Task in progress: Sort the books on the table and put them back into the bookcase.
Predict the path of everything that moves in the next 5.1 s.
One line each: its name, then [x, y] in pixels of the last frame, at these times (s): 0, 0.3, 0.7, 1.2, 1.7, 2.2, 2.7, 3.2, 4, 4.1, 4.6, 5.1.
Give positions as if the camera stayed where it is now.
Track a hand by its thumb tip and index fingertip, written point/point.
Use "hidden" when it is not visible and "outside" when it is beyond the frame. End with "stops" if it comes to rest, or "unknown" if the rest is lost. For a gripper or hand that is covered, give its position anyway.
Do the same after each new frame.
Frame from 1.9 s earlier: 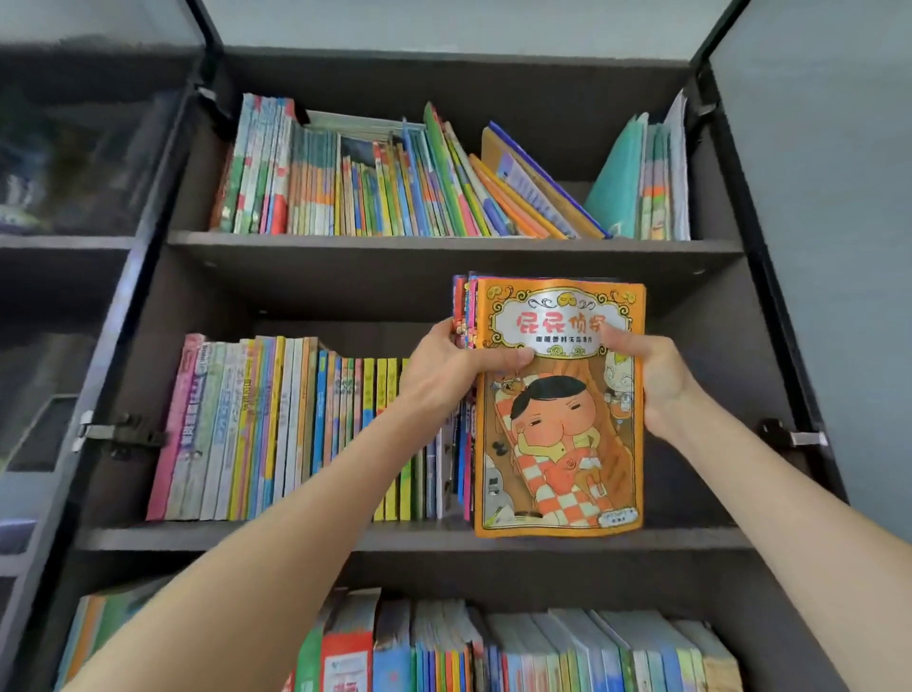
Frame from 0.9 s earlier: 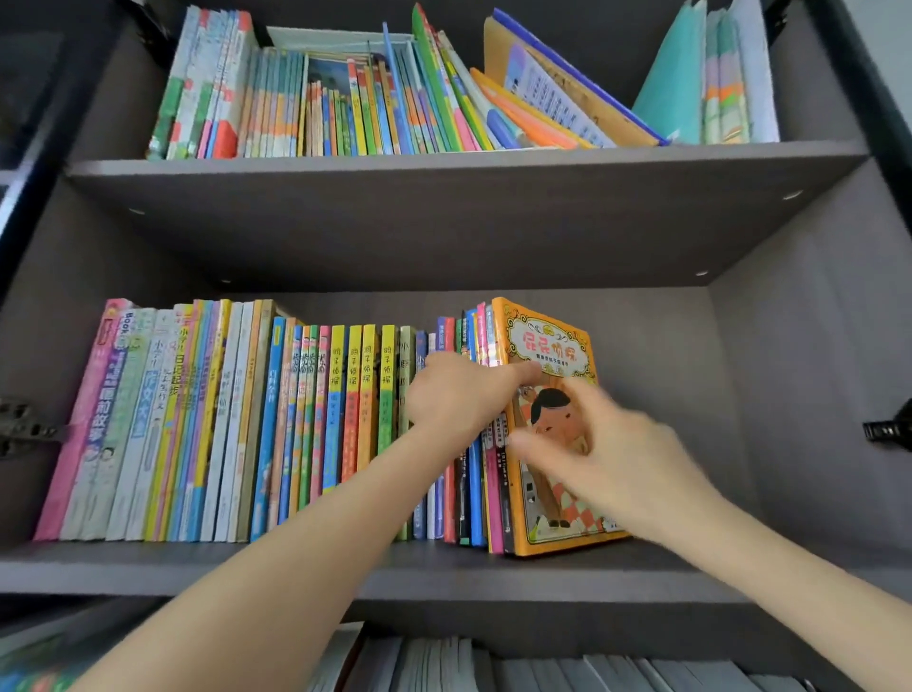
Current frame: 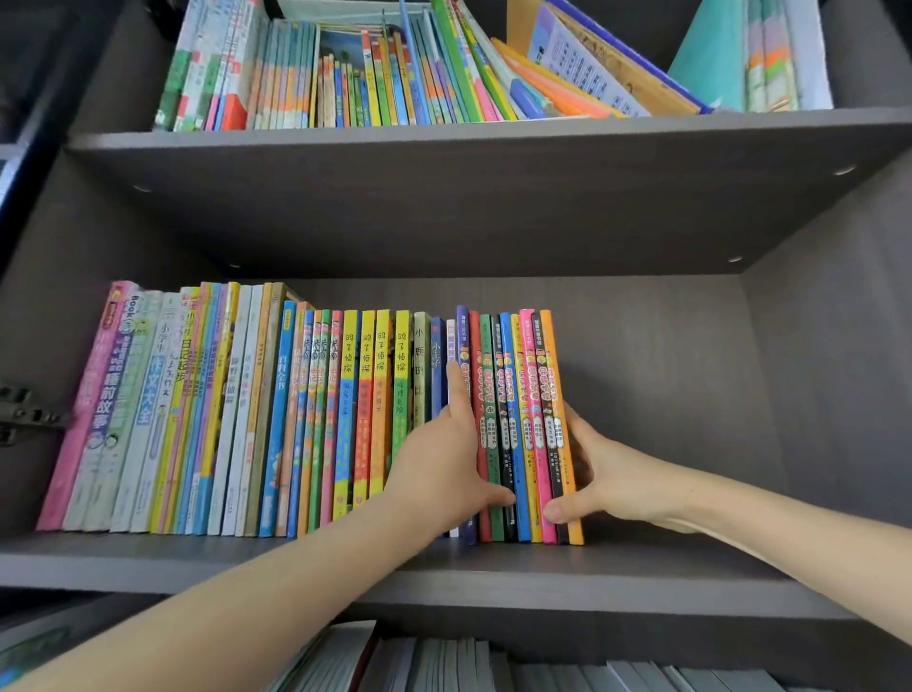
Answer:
bunch of books with orange cartoon cover: [519, 427] [522, 426] [527, 426] [518, 431] [509, 430] [546, 426] [546, 426] [546, 426] [527, 430] [525, 431] [518, 428] [514, 430]
left hand: [517, 486]/[459, 348] [492, 408]/[461, 313] [491, 421]/[477, 309] [492, 485]/[506, 418] [500, 501]/[519, 413] [452, 434]/[449, 358] [287, 557]/[284, 474] [435, 501]/[451, 416] [527, 488]/[527, 399] stops
right hand: [530, 514]/[529, 393] [531, 515]/[535, 401] [522, 490]/[530, 387] [523, 496]/[513, 401] [500, 496]/[524, 391] [515, 398]/[568, 330] [422, 421]/[467, 338] [511, 447]/[529, 372] [512, 457]/[531, 362] [521, 459]/[534, 363] [521, 452]/[549, 371] [535, 437]/[554, 366]

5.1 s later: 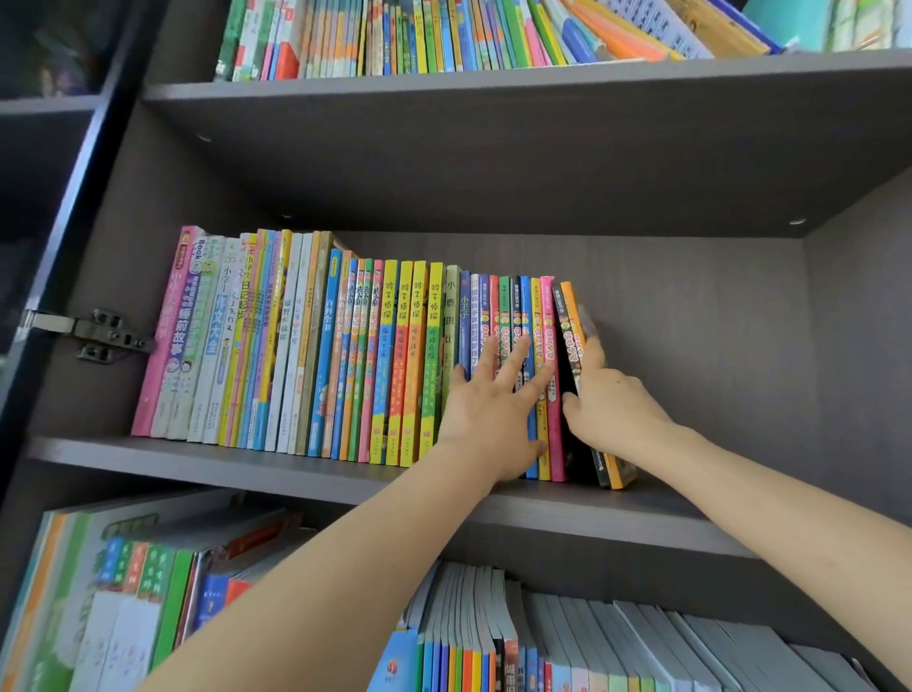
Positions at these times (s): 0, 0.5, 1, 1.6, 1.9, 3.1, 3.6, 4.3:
left hand: [550, 431]/[552, 351] [399, 383]/[393, 344] unknown
right hand: [560, 391]/[586, 324] [422, 358]/[434, 325] unknown

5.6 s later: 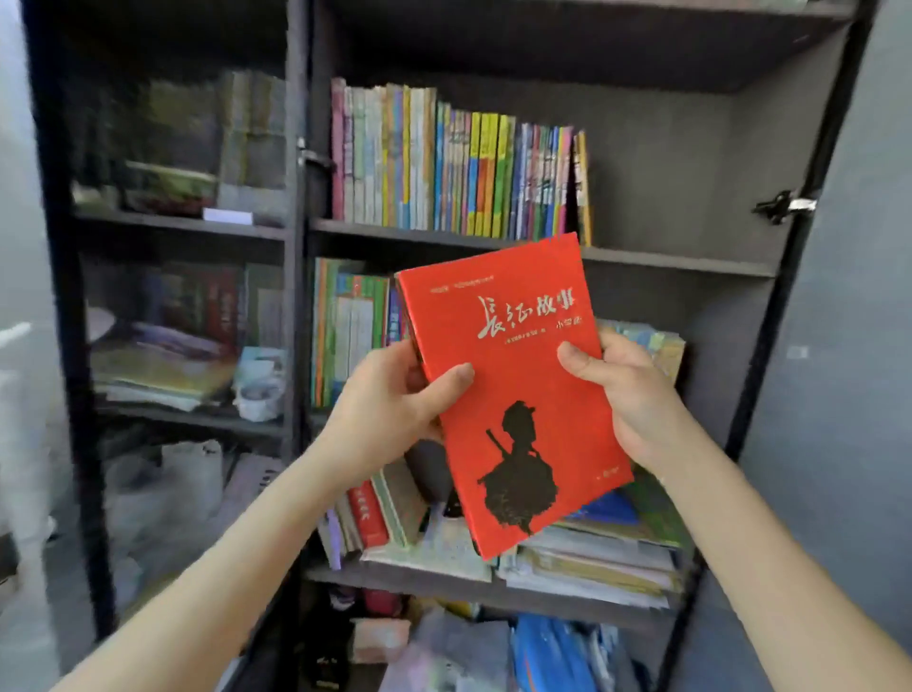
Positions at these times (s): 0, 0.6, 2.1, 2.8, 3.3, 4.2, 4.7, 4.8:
red book with soldier silhouette: [516, 392] [670, 181] [603, 196] hidden hidden hidden hidden hidden
left hand: [481, 366]/[464, 365] [664, 165]/[653, 174] [573, 197]/[554, 207] [167, 404]/[162, 440] outside outside outside outside
right hand: [556, 348]/[542, 330] [628, 233]/[657, 185] [608, 193]/[620, 173] [269, 391]/[277, 399] outside outside outside outside

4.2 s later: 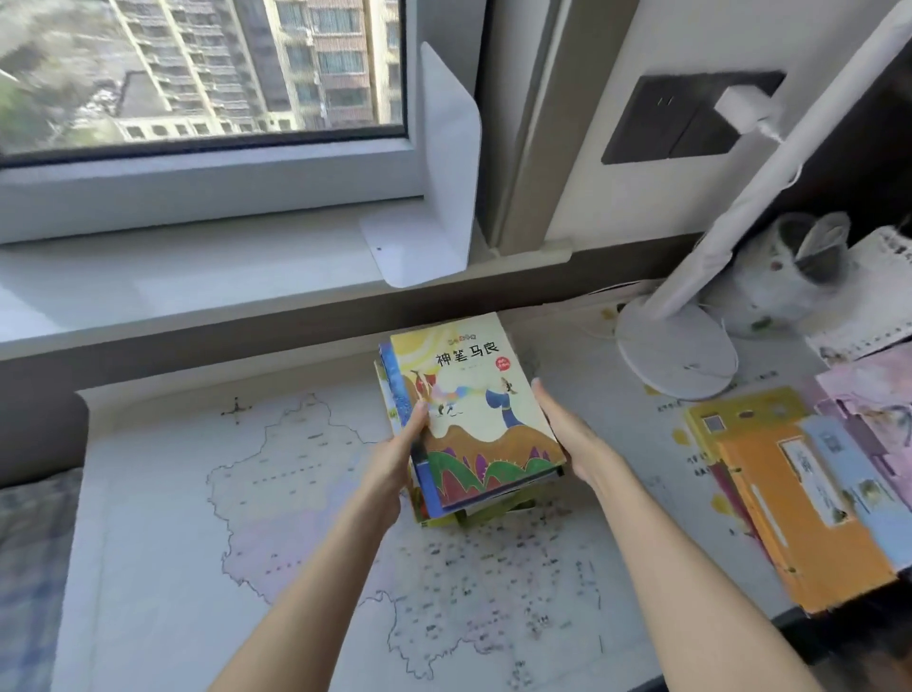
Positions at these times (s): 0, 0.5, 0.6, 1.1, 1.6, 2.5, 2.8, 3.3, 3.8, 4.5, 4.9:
stack of books with yellow illustrated cover: [475, 417] [453, 431] [450, 441] [409, 553] [350, 637] [354, 589] [352, 596] [347, 608] [358, 577] [339, 554] [319, 682]
left hand: [436, 403]/[444, 420] [420, 398]/[428, 423] [421, 408]/[419, 434] [351, 554]/[363, 561] outside/[301, 648] outside/[231, 510] outside/[224, 522] [272, 571]/[252, 483] outside/[259, 525] [270, 644]/[278, 499] [248, 616]/[297, 559]
right hand: [527, 377]/[507, 407] [498, 412]/[491, 426] [494, 427]/[483, 440] [454, 522]/[450, 527] outside/[400, 607] outside/[410, 563] outside/[406, 570] outside/[408, 578] [384, 686]/[408, 544] [355, 641]/[400, 495] outside/[388, 585]

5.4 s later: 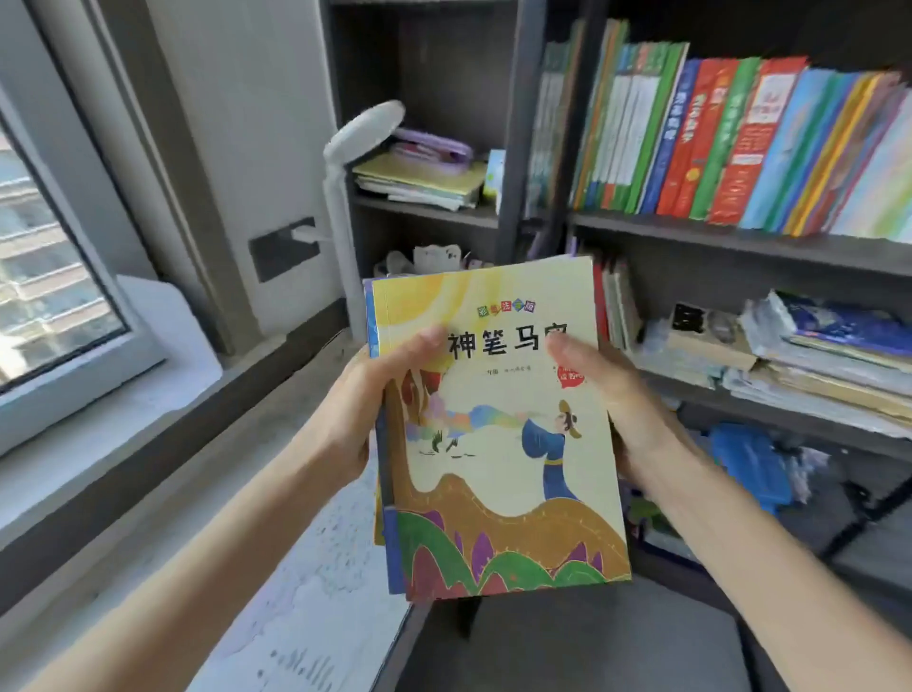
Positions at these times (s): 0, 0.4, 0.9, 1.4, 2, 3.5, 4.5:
stack of books with yellow illustrated cover: [496, 431] outside outside outside outside outside outside
left hand: [448, 338]/[459, 344] outside outside outside outside outside outside
right hand: [535, 347]/[521, 333] outside outside outside outside outside outside

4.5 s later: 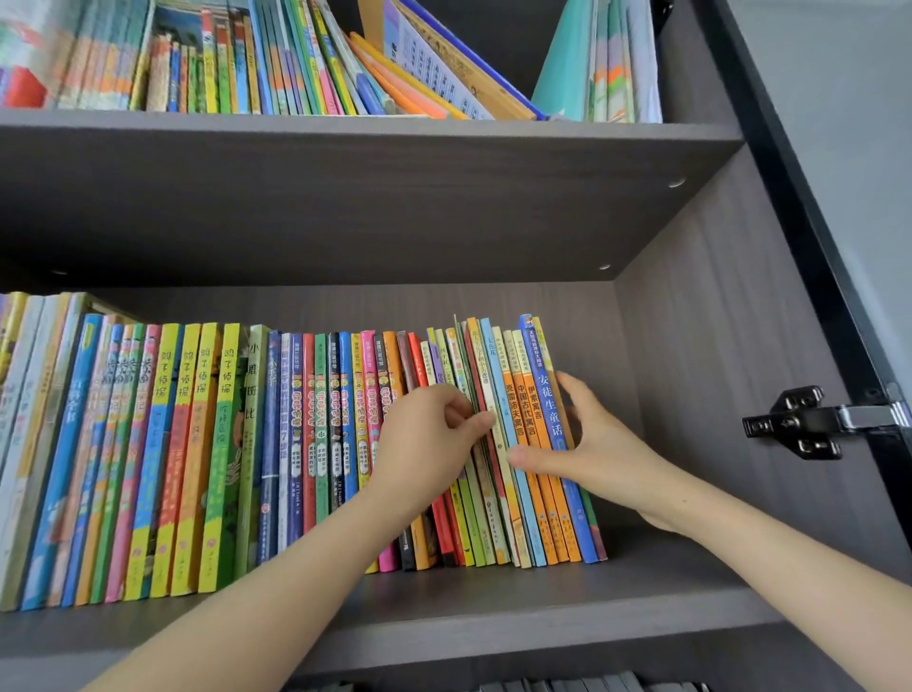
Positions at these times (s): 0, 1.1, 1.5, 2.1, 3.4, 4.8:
stack of books with yellow illustrated cover: [516, 445] [511, 445] [507, 445] [518, 442] [517, 447] [537, 443]
left hand: [492, 404]/[477, 414] [498, 424]/[485, 456] [508, 427]/[485, 455] [512, 458]/[506, 435] [479, 403]/[477, 436] [488, 377]/[483, 399]
right hand: [504, 448]/[531, 367] [557, 398]/[562, 389] [538, 409]/[541, 394] [524, 420]/[533, 417] [550, 406]/[580, 385] [506, 421]/[571, 398]

